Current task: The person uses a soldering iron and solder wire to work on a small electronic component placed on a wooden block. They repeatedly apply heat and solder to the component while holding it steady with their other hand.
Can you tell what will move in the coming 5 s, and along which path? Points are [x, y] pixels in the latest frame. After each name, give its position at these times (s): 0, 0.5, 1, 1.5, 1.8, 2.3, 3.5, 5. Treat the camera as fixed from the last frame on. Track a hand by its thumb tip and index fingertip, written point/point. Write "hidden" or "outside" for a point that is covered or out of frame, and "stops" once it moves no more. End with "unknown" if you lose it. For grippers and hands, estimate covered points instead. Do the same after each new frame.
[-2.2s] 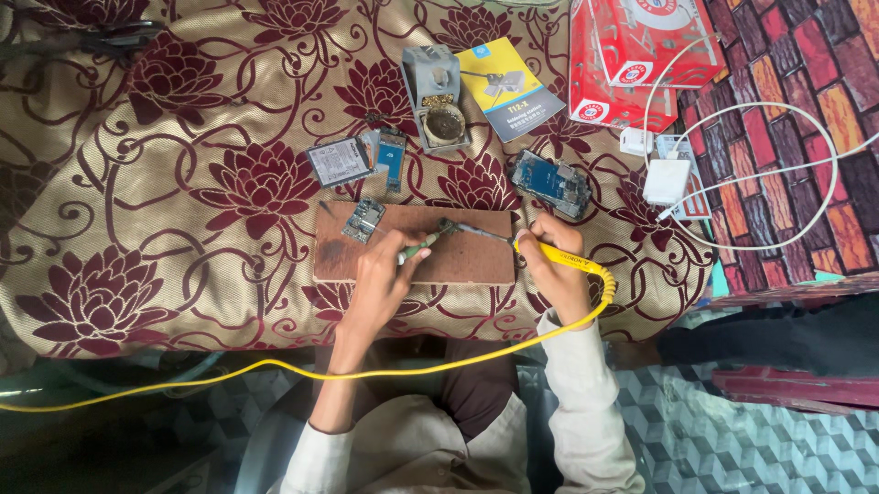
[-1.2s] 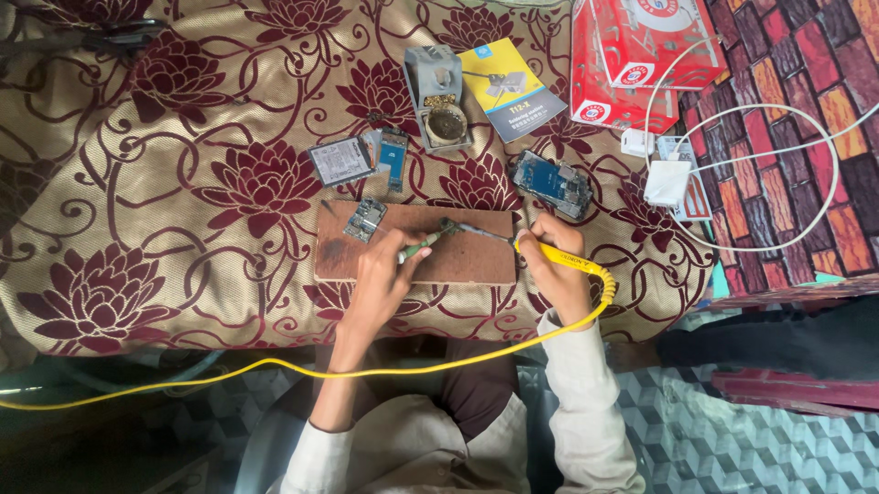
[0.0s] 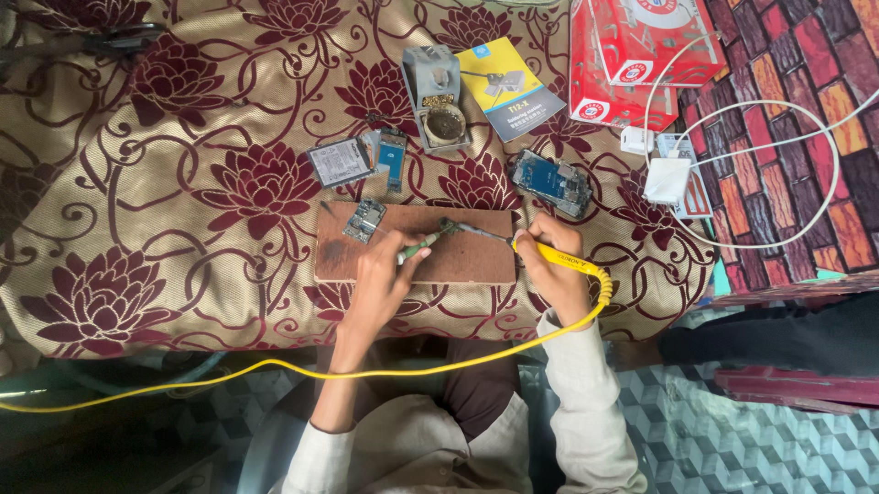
yellow soldering iron: [540, 248] [540, 247] [540, 247] [540, 248] [539, 247] [539, 248] [539, 248] [531, 308]
right hand: [519, 234]/[534, 252] [519, 234]/[534, 252] [519, 234]/[533, 252] [519, 235]/[533, 251] [520, 234]/[533, 251] [519, 235]/[532, 252] [518, 235]/[532, 251] [514, 289]/[516, 285]

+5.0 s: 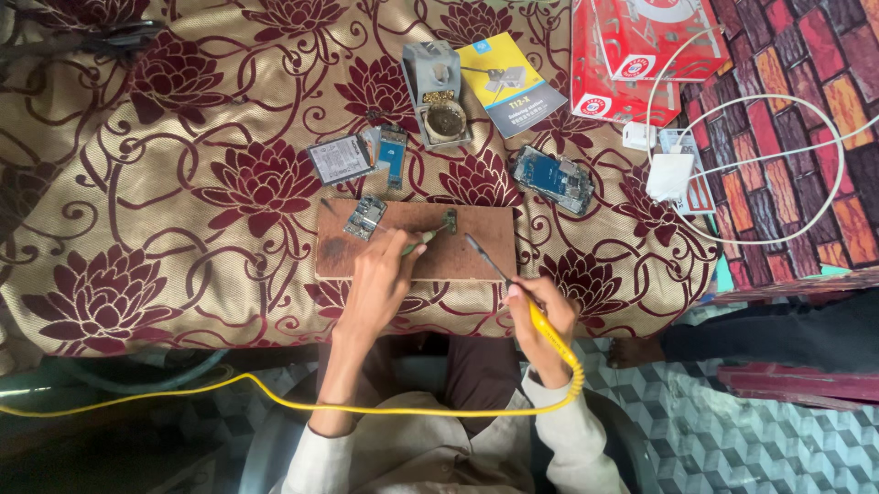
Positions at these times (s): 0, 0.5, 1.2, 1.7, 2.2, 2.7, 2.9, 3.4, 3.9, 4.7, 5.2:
yellow soldering iron: [530, 306] [526, 259] [524, 277] [518, 288] [519, 306] [513, 299] stops
green-handled tweezers: [419, 242] [423, 237] [421, 244] [419, 247] [428, 263] [428, 259] [428, 259] [423, 240] stops
left hand: [419, 248]/[413, 243] [423, 247]/[420, 239] [413, 264]/[416, 251] [412, 270]/[415, 251] [418, 288]/[426, 267] [410, 298]/[425, 262] [410, 295]/[425, 260] [415, 253]/[419, 242] [408, 254]/[416, 241] [410, 255]/[415, 244] [401, 261]/[416, 245]
right hand: [513, 287]/[516, 283] [506, 243]/[513, 254] [507, 262]/[511, 270] [501, 269]/[507, 283] [505, 286]/[509, 300] [498, 283]/[505, 299] [492, 282]/[505, 298] [496, 281]/[506, 299] [494, 282]/[502, 294] [501, 282]/[510, 299] [496, 283]/[507, 301]

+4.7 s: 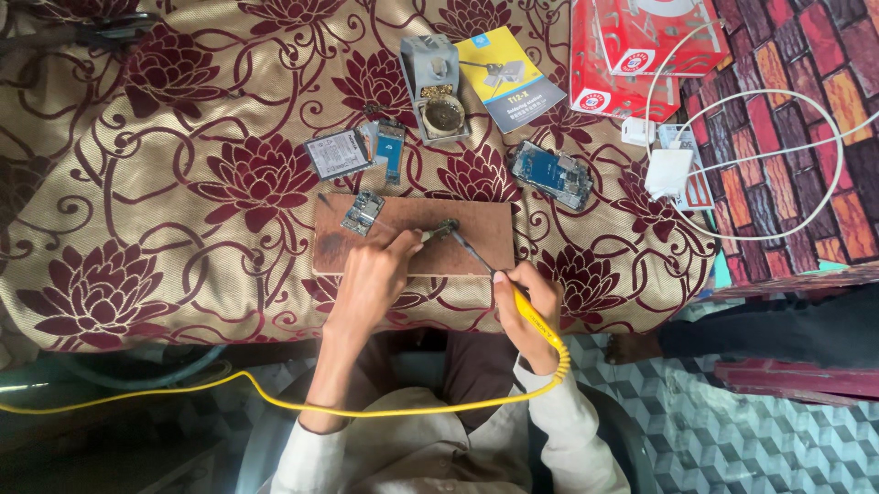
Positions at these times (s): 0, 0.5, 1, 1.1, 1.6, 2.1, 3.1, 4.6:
yellow soldering iron: [515, 292] [513, 294] [516, 273] [516, 270] [512, 234] [516, 232] [542, 259] [557, 270]
right hand: [500, 276]/[509, 293] [495, 277]/[506, 296] [494, 261]/[511, 275] [495, 256]/[513, 271] [486, 228]/[507, 239] [489, 226]/[512, 238] [519, 249]/[536, 262] [539, 257]/[550, 273]

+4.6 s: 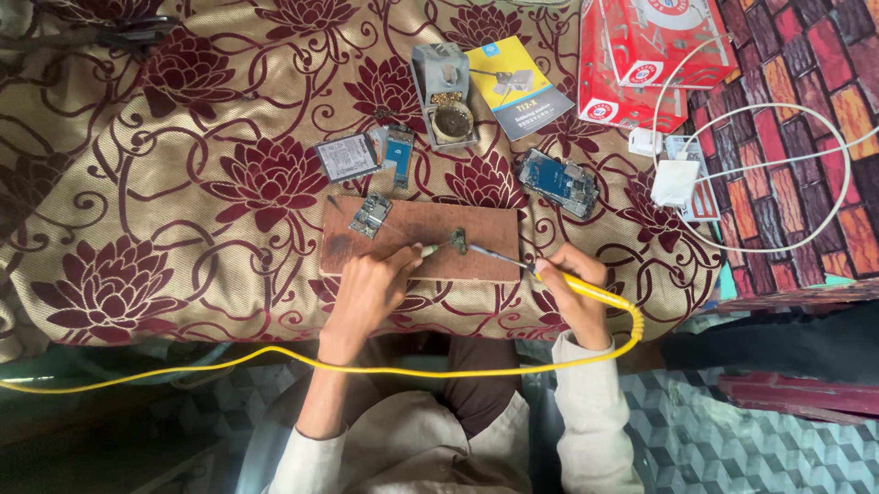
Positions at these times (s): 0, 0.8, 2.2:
yellow soldering iron: [558, 276] [548, 293] [520, 144]
right hand: [540, 263]/[551, 279] [532, 277]/[546, 296] [503, 123]/[511, 138]

